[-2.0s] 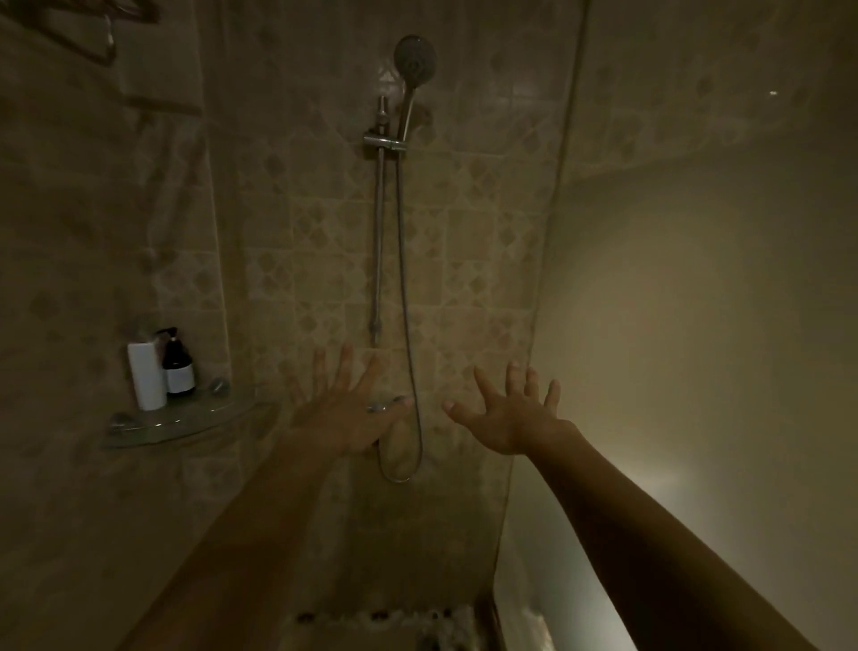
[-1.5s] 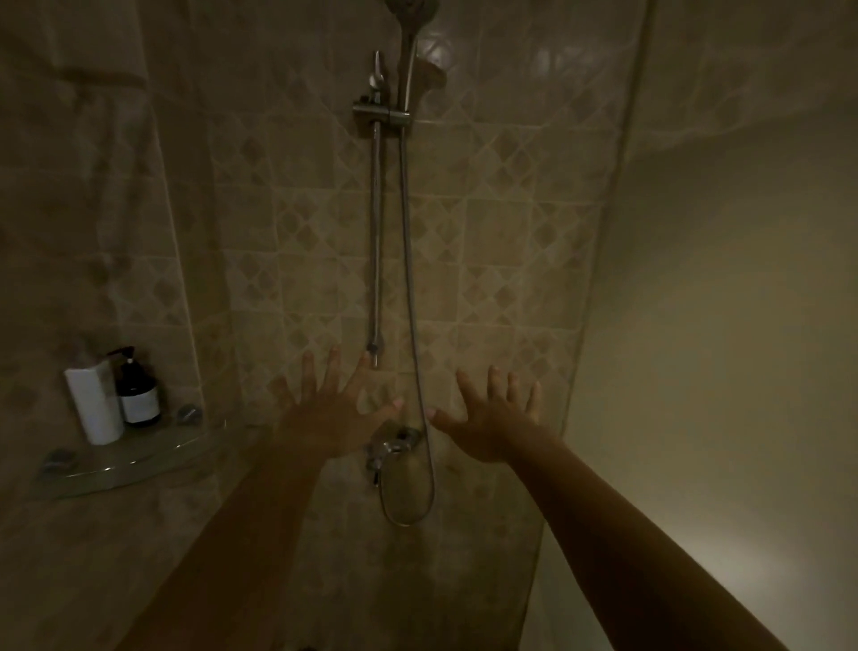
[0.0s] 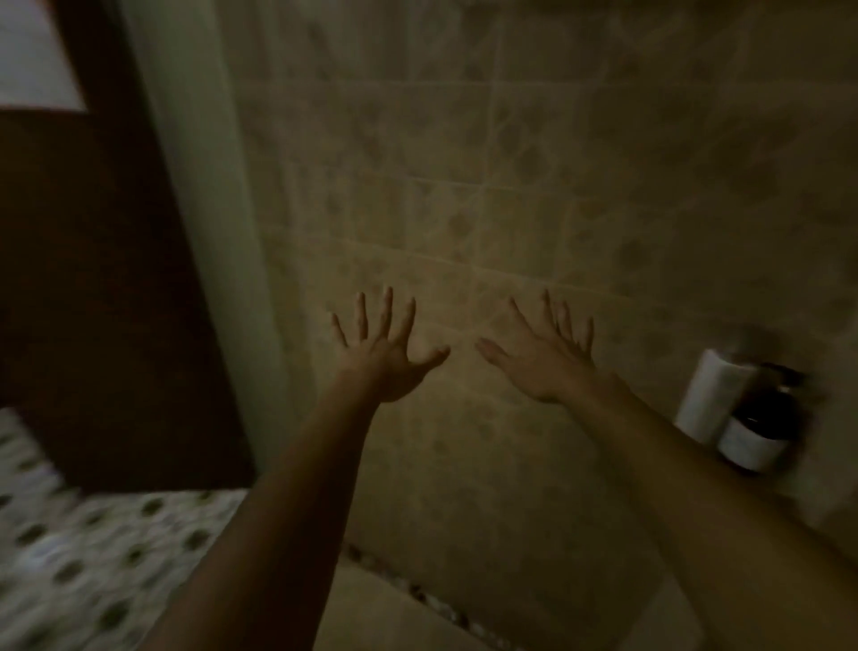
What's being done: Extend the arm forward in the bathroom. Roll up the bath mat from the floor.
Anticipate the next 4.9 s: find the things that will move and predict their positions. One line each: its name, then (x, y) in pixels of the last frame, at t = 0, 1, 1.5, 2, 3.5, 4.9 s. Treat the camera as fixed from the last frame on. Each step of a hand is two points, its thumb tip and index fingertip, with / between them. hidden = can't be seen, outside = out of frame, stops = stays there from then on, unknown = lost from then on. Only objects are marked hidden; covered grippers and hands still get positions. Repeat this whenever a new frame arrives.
left hand: (450, 346)/(410, 295) (101, 442)/(29, 439) (170, 639)/outside outside outside outside
right hand: (477, 337)/(508, 293) (120, 434)/(129, 395) (189, 623)/(192, 592) outside outside outside

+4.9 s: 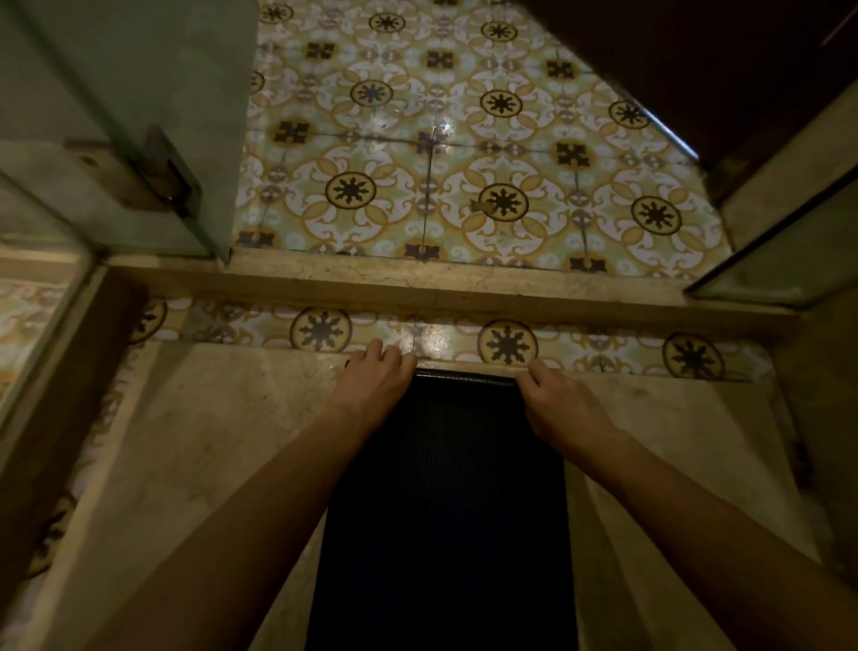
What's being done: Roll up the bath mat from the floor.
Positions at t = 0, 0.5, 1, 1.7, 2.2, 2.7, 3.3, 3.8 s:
black bath mat: (450, 517) (488, 622) hidden hidden hidden hidden hidden hidden
left hand: (389, 377)/(398, 355) (382, 397)/(393, 379) (381, 398)/(390, 389) (376, 405)/(394, 393) (375, 403)/(383, 395) (374, 413)/(381, 405) (370, 422)/(385, 406) (375, 422)/(383, 409)
right hand: (547, 416)/(535, 398) (552, 439)/(537, 422) (533, 418)/(520, 396) (532, 419)/(523, 403) (533, 424)/(522, 407) (536, 433)/(527, 413) (536, 436)/(524, 422) (539, 438)/(528, 421)

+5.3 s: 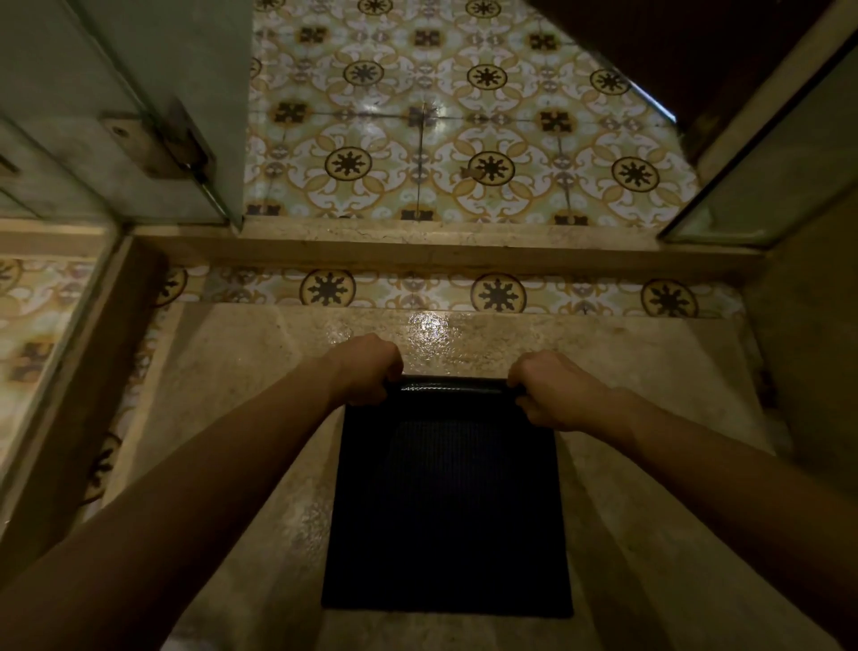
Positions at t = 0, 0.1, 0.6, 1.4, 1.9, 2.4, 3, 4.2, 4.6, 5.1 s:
black bath mat: (449, 493) (450, 493) (450, 496) (448, 502) (448, 505) (455, 455) (457, 418) (456, 430) (457, 434) (458, 443)
left hand: (381, 387)/(394, 379) (384, 389)/(397, 378) (383, 399)/(392, 387) (377, 410)/(388, 396) (374, 425)/(394, 401) (383, 383)/(397, 356) (383, 363)/(392, 345) (380, 388)/(397, 365) (381, 399)/(398, 374) (385, 423)/(395, 392)
right hand: (524, 399)/(520, 393) (522, 397)/(519, 390) (521, 407)/(504, 386) (522, 421)/(508, 402) (522, 440)/(512, 413) (523, 393)/(513, 373) (527, 360)/(511, 347) (530, 387)/(510, 358) (535, 398)/(519, 376) (534, 417)/(521, 386)

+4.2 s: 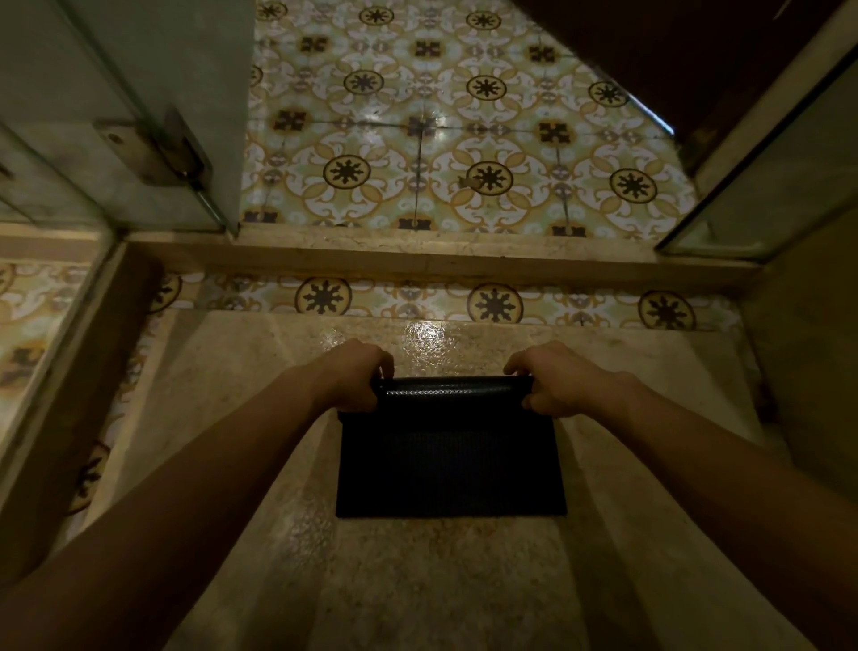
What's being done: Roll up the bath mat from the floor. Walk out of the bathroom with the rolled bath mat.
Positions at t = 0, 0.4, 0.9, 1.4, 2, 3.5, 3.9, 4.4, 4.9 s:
black bath mat: (450, 443) (451, 448) (452, 457) (452, 469) (456, 488) hidden hidden hidden hidden
left hand: (374, 399)/(391, 376) (374, 411)/(392, 385) (378, 436)/(389, 403) (379, 457)/(387, 424) (378, 513)/(387, 456) unknown
right hand: (526, 401)/(506, 370) (531, 411)/(515, 388) (529, 431)/(517, 399) (530, 450)/(518, 423) (536, 522)/(521, 456) unknown

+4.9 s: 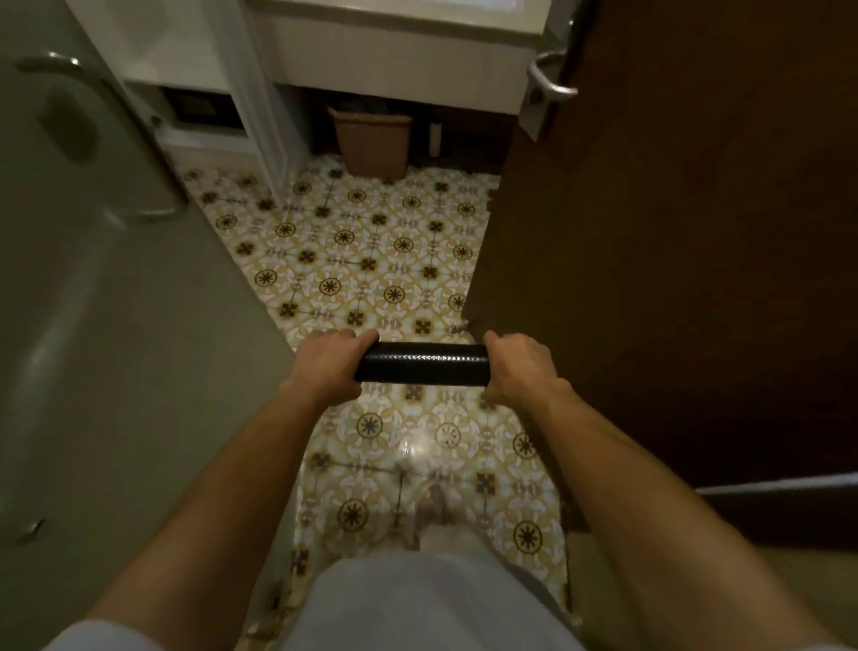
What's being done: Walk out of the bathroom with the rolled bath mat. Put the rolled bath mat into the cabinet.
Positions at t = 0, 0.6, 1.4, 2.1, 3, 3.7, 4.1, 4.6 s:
black bath mat: (424, 364) (389, 220) (292, 96) (172, 65) outside outside outside (197, 27)
left hand: (355, 382)/(370, 347) (338, 239)/(347, 214) (258, 117)/(257, 98) (145, 86)/(141, 74) outside outside outside (173, 19)/(169, 29)
right hand: (485, 393)/(486, 357) (437, 236)/(435, 211) (335, 97)/(329, 85) (212, 57)/(201, 50) outside outside outside (221, 21)/(228, 26)

